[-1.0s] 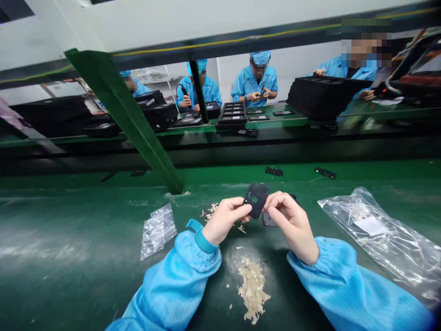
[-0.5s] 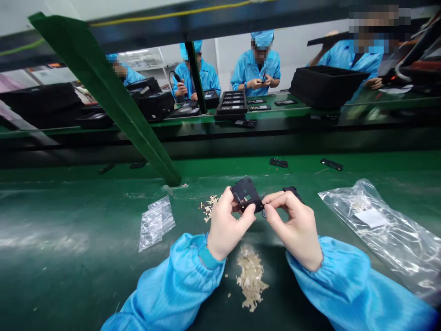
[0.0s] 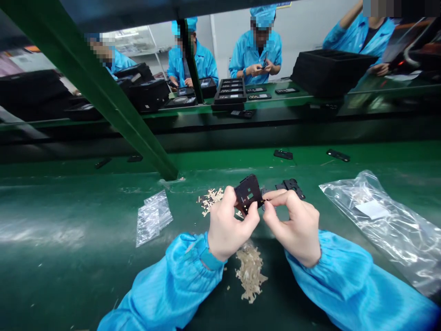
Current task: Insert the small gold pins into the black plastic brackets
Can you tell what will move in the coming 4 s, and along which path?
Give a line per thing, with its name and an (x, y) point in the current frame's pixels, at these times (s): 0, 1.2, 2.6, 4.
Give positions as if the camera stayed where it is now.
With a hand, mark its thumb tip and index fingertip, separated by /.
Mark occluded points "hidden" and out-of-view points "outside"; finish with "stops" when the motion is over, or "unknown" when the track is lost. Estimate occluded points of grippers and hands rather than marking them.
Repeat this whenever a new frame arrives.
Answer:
black plastic bracket: (248, 193) (247, 192) (247, 197) (255, 199)
left hand: (253, 204)/(245, 204) (251, 203)/(243, 202) (253, 202)/(245, 197) (265, 207)/(262, 197)
right hand: (267, 203)/(271, 210) (263, 200)/(265, 206) (269, 209)/(273, 218) (270, 212)/(274, 222)

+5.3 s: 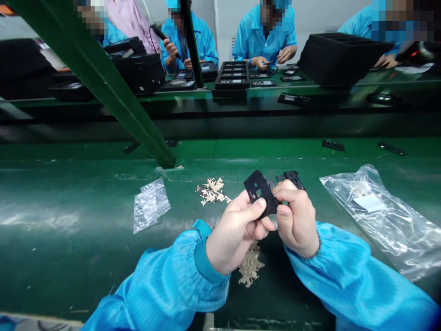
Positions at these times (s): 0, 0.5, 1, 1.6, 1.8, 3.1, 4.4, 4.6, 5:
black plastic bracket: (260, 193) (262, 188) (260, 187) (256, 175) (260, 146) (305, 143) stops
left hand: (267, 197)/(268, 201) (267, 197)/(264, 185) (267, 196)/(263, 186) (259, 181)/(255, 174) (232, 177)/(231, 175) (256, 192)/(250, 193) (250, 196)/(251, 199) (244, 192)/(245, 194) (248, 193)/(248, 197)
right hand: (277, 207)/(271, 204) (286, 202)/(286, 221) (276, 201)/(283, 218) (269, 187)/(277, 198) (268, 157)/(270, 161) (255, 189)/(258, 188) (260, 192)/(255, 197) (265, 191)/(261, 198) (257, 193)/(258, 196)

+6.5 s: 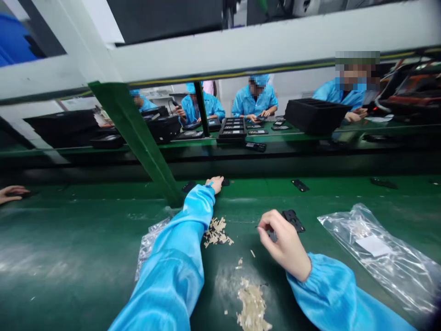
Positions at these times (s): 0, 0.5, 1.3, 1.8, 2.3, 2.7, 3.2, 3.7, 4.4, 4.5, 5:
black plastic bracket: (225, 182) (244, 195) (248, 193) (251, 219) (252, 220) (251, 219) (252, 221) (253, 221) (255, 226) (255, 226) (258, 229)
small gold pin: (258, 227) (259, 221) (272, 215) (271, 227) (269, 229) (269, 229) (269, 230) (271, 230) (272, 239) (271, 240) hidden
left hand: (227, 183)/(225, 179) (225, 190)/(230, 189) (252, 197)/(254, 192) (260, 230)/(256, 227) (256, 233)/(254, 231) (256, 232)/(256, 231) (257, 233)/(256, 230) (257, 234)/(256, 232) (256, 234)/(260, 232) (257, 233)/(259, 232) (260, 236)/(258, 236)
right hand: (262, 227)/(262, 232) (263, 220)/(264, 226) (275, 213)/(278, 219) (274, 229)/(278, 237) (272, 228)/(275, 235) (272, 228)/(274, 234) (272, 228)/(275, 235) (272, 230)/(275, 237) (275, 239)/(280, 248) (275, 241)/(281, 250) (270, 244)/(275, 248)

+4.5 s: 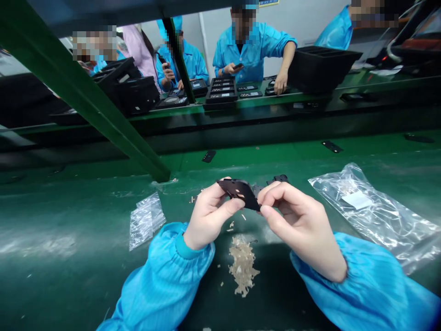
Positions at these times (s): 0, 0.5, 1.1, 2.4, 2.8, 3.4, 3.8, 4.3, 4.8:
black plastic bracket: (239, 193) (242, 196) (241, 195) (227, 190) (238, 177) (209, 155) (203, 159) stops
small gold pin: hidden hidden hidden hidden hidden hidden (230, 203) (236, 196) (237, 200)
left hand: (244, 200)/(246, 198) (247, 203)/(245, 203) (256, 201)/(256, 201) (249, 194)/(247, 188) (239, 181)/(238, 177) (211, 159)/(209, 156) (226, 181)/(227, 184) (238, 201)/(236, 205) (234, 204)/(235, 208)
right hand: (264, 207)/(270, 215) (258, 210)/(263, 213) (263, 207)/(266, 213) (261, 193)/(263, 211) (248, 190)/(248, 196) (221, 210)/(222, 206) (231, 202)/(232, 203) (238, 201)/(239, 204) (241, 201)/(237, 206)

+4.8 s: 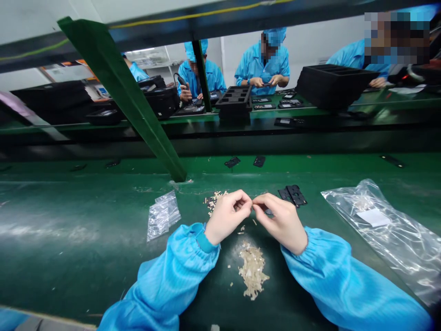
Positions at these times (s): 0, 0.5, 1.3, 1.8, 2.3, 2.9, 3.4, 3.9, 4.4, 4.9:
black plastic bracket: hidden hidden hidden hidden hidden hidden (274, 207) (266, 201) (254, 191) (254, 196)
small gold pin: (252, 203) (253, 205) (254, 207) (250, 203) (253, 209) (254, 213) (292, 186) (286, 188) (274, 199) (272, 202)
left hand: (250, 207)/(250, 211) (248, 208)/(250, 213) (249, 209)/(249, 215) (244, 205)/(244, 212) (245, 209)/(246, 215) (252, 210)/(250, 213) (275, 221)/(280, 200) unknown
right hand: (256, 205)/(253, 208) (258, 206)/(254, 211) (257, 206)/(254, 213) (258, 208)/(263, 218) (261, 207)/(259, 215) (262, 210)/(257, 214) (295, 188)/(297, 192) (290, 189)/(293, 195) (279, 197)/(282, 203) (277, 202)/(281, 210)

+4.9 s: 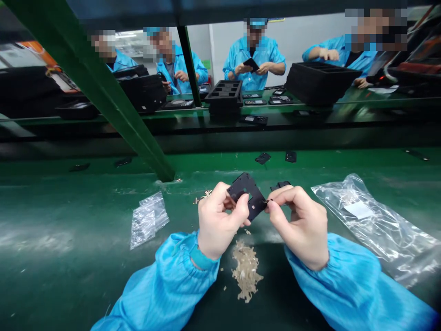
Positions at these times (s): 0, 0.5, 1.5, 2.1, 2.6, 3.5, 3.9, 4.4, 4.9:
small gold pin: (267, 202) (264, 203) (265, 203) (266, 205) (267, 215) hidden hidden hidden hidden
left hand: (247, 196)/(240, 204) (247, 198)/(238, 204) (248, 199)/(239, 206) (248, 201)/(239, 207) (240, 198)/(240, 197) (242, 195)/(241, 198) (249, 189)/(245, 194) (252, 188)/(246, 198) (271, 211)/(250, 194)
right hand: (271, 202)/(276, 210) (268, 205)/(270, 213) (267, 205)/(271, 212) (269, 207)/(273, 215) (270, 214)/(274, 222) (267, 221)/(277, 230) (264, 218)/(271, 223) (266, 213)/(272, 218) (268, 208)/(276, 216)

